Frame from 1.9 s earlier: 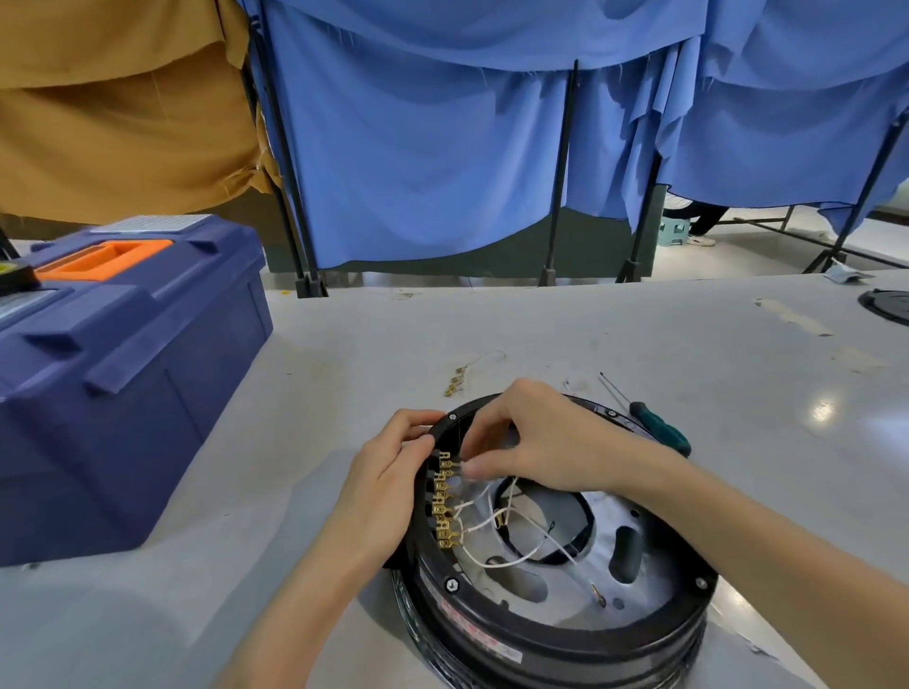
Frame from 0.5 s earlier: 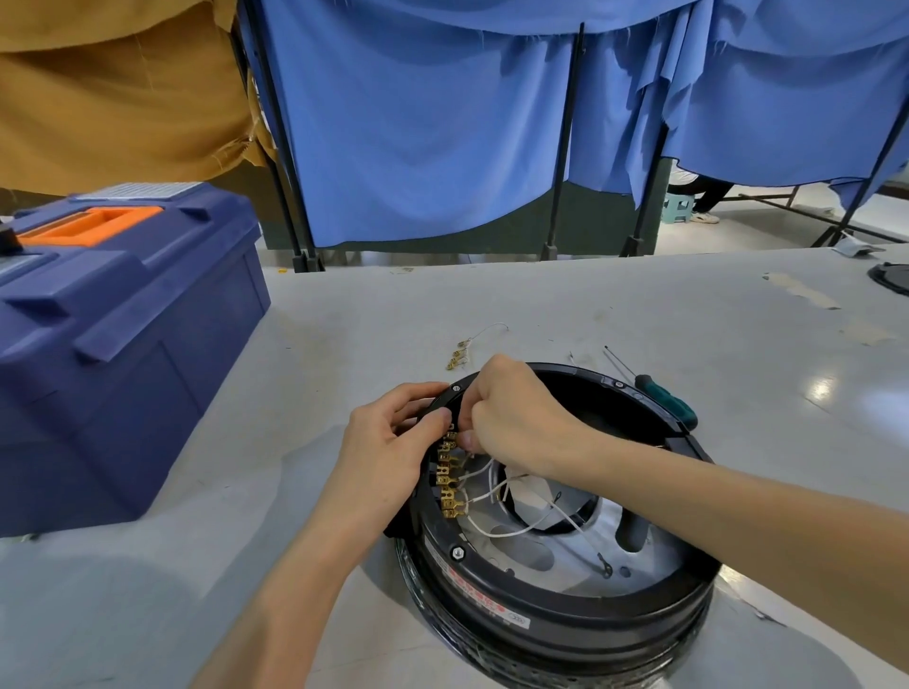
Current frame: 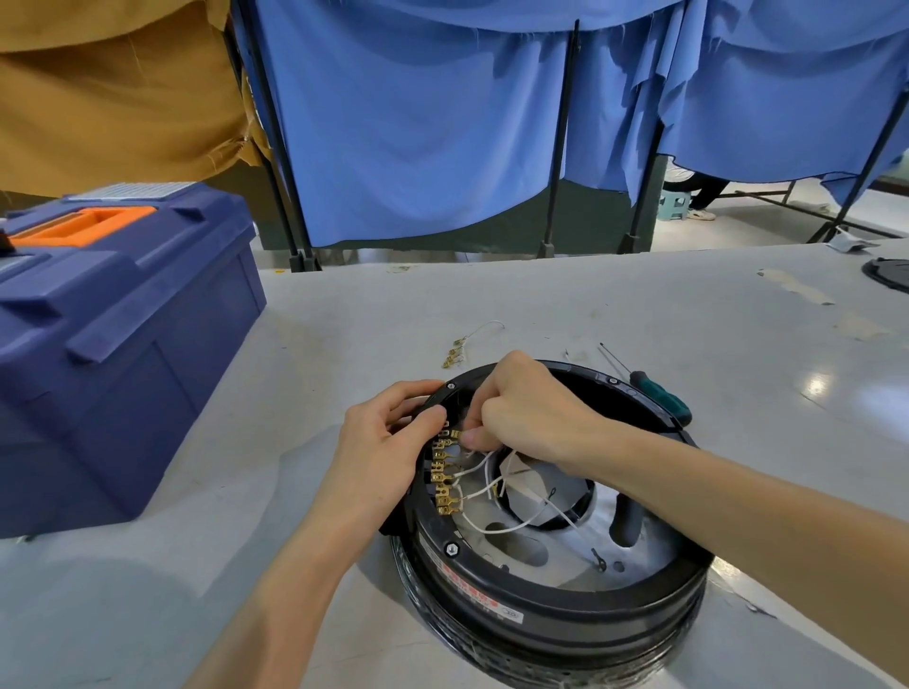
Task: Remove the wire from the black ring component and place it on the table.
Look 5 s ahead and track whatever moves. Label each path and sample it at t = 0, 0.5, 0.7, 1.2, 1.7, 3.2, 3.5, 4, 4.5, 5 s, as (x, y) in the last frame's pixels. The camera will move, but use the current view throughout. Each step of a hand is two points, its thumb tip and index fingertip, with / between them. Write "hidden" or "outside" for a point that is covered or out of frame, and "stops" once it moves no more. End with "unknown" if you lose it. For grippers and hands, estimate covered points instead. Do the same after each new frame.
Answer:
right hand: (469, 435)/(476, 440) (444, 459)/(447, 454) (441, 462)/(449, 458) (447, 461)/(462, 461) (455, 455)/(465, 460) (463, 458)/(479, 464) (465, 457)/(478, 463) (443, 419)/(450, 420) (438, 452)/(455, 458) (439, 454)/(455, 434)

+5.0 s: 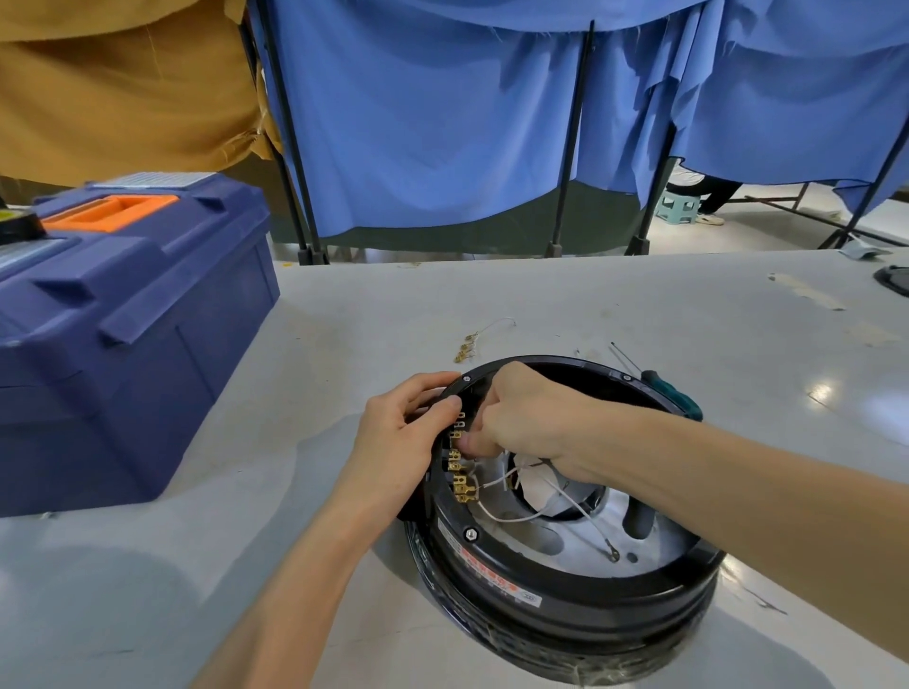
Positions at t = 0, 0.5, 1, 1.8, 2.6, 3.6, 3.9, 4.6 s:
short white wire with brass terminal: (473, 452) (473, 454) (472, 454) (471, 452) (521, 306) (460, 317) (446, 345) (446, 345)
right hand: (454, 445)/(469, 426) (465, 431)/(476, 414) (455, 417)/(485, 407) (478, 437)/(477, 431) (516, 315)/(514, 326) (485, 329)/(469, 338) (479, 325)/(465, 322) (463, 422)/(465, 422)

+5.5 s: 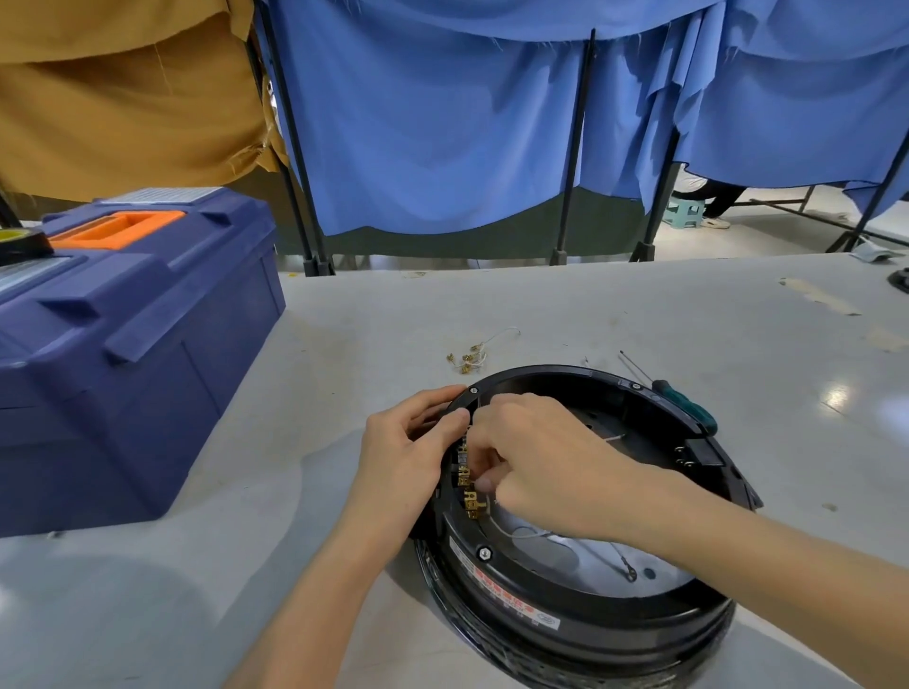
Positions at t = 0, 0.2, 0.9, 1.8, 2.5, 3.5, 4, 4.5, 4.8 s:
short white wire with brass terminal: (483, 486) (481, 484) (483, 482) (481, 342) stops
long white wire with ring terminal: (596, 554) (596, 554) (596, 554) (596, 554) (596, 554) (500, 517) (495, 519) (539, 511) (579, 443)
right hand: (482, 471)/(473, 484) (483, 481)/(474, 484) (497, 468)/(489, 479) (498, 340)/(491, 336) (482, 405)/(479, 401) (480, 502)/(508, 504) (482, 501)/(508, 508) (520, 484)/(543, 489) (505, 376)/(524, 392)

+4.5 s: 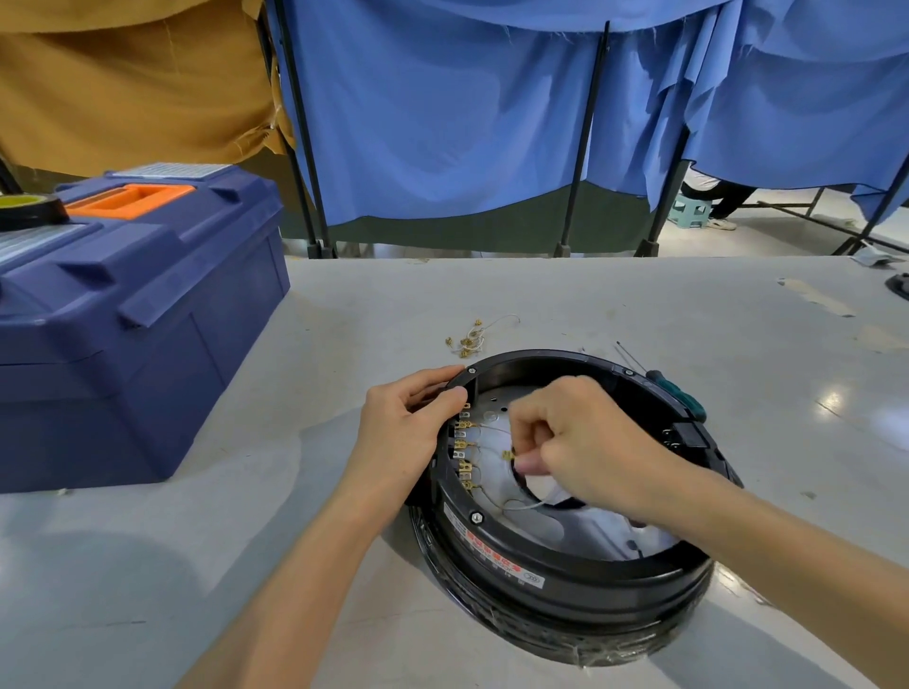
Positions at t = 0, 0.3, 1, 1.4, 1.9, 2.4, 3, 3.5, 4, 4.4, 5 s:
long white wire with ring terminal: (528, 480) (567, 417) (488, 321) (481, 333) stops
thin white wires with brass terminals: (528, 434) (528, 434) (528, 434) (528, 434) (528, 434) (513, 435) (510, 437) (512, 440) stops
right hand: (512, 460)/(534, 464) (502, 355)/(520, 370) (499, 324)/(488, 314) (518, 305)/(506, 306) (472, 427)/(478, 423) (472, 434)/(477, 435) (492, 415)/(485, 429) (489, 418)/(488, 428) (486, 417)/(486, 429) (486, 418)/(485, 428) (485, 408)/(487, 413)

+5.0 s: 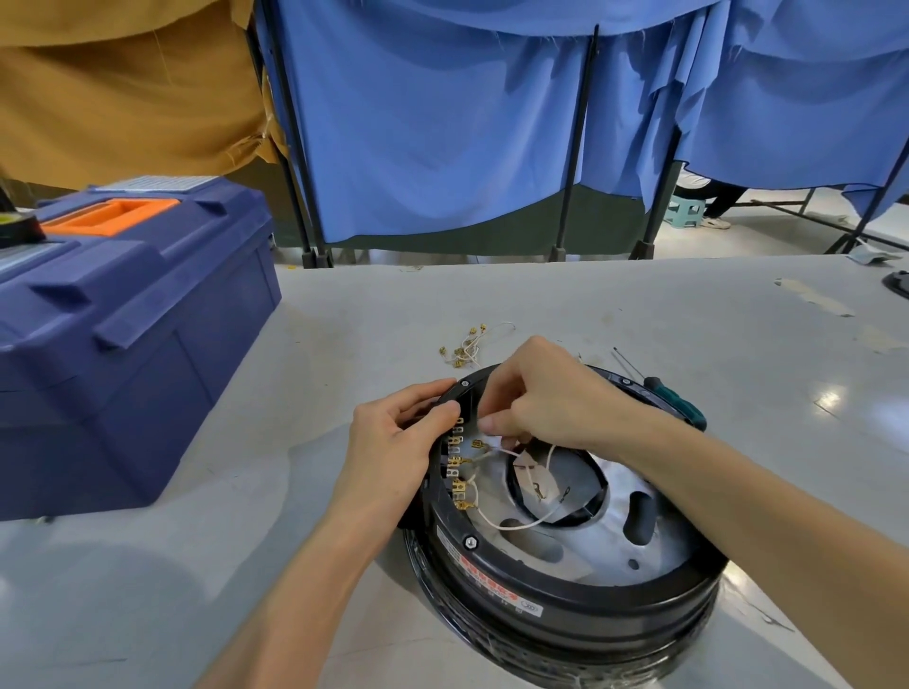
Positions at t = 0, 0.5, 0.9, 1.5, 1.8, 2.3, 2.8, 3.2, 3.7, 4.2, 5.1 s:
thin white wires with brass terminals: (514, 455) (486, 468) (489, 468) (487, 466) (537, 475) hidden hidden hidden hidden hidden (525, 460)
curved white wire with brass terminal: (508, 528) (508, 528) (508, 528) (508, 528) (508, 528) (508, 528) (508, 528) (508, 528) (508, 528) (477, 509) (502, 440)
right hand: (479, 422)/(481, 428) (467, 464)/(482, 464) (477, 457)/(490, 449) (477, 457)/(478, 462) (472, 453)/(476, 454) (458, 479)/(461, 480) (485, 468)/(487, 468) (498, 493)/(510, 478) (464, 492)/(471, 483) (474, 498)/(475, 504) (474, 420)/(492, 427)

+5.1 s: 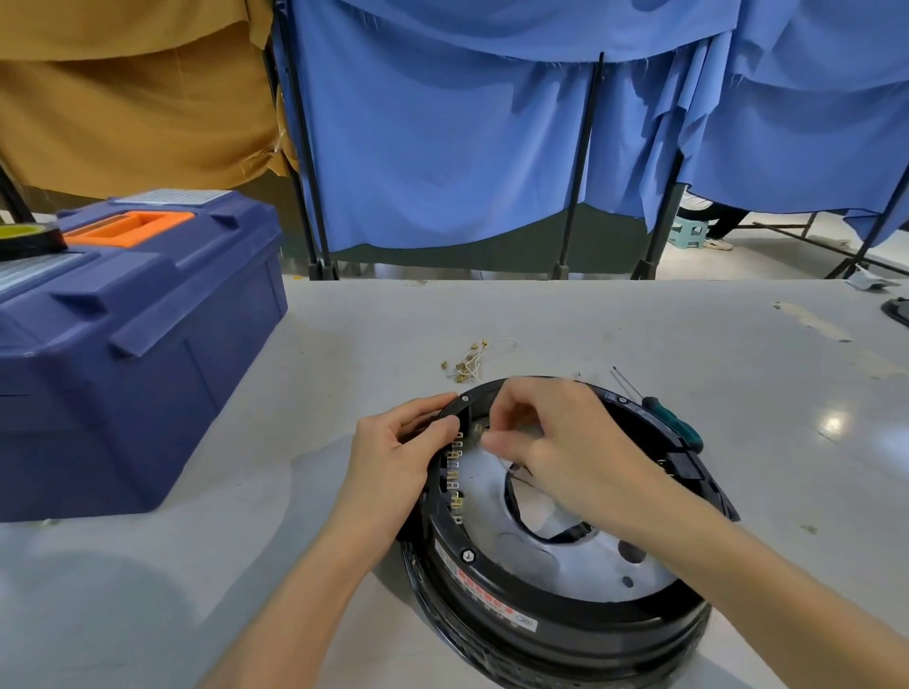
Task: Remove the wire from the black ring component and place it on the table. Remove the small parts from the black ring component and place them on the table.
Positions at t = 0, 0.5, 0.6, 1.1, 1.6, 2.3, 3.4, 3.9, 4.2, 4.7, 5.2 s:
black ring component: (565, 517) (561, 510) (562, 504) (562, 504) (563, 485) (536, 496) (478, 495) (479, 498) (478, 495) (477, 495) (476, 503)
thin white wires with brass terminals: (523, 476) (547, 303) (520, 293) (500, 304) (483, 348) stops
curved white wire with brass terminal: (500, 455) (583, 392) (530, 378) (451, 330) (426, 357) hidden (441, 353) stops
left hand: (457, 421)/(462, 394) (462, 349)/(473, 341) (498, 332)/(501, 329) (458, 318)/(462, 326) (428, 366)/(423, 371) (473, 354)/(476, 358) (555, 385)/(524, 411) (603, 420)/(591, 474) (594, 420)/(595, 480) (577, 408)/(580, 469) (578, 403)/(584, 482)
right hand: (473, 435)/(491, 442) (535, 260)/(524, 265) (526, 268)/(508, 262) (535, 278)/(523, 279) (546, 380)/(535, 388) (530, 377)/(525, 384) (541, 383)/(512, 368) (547, 386)/(513, 375) (548, 386)/(515, 376) (547, 384)/(519, 376) (589, 397)/(603, 453)

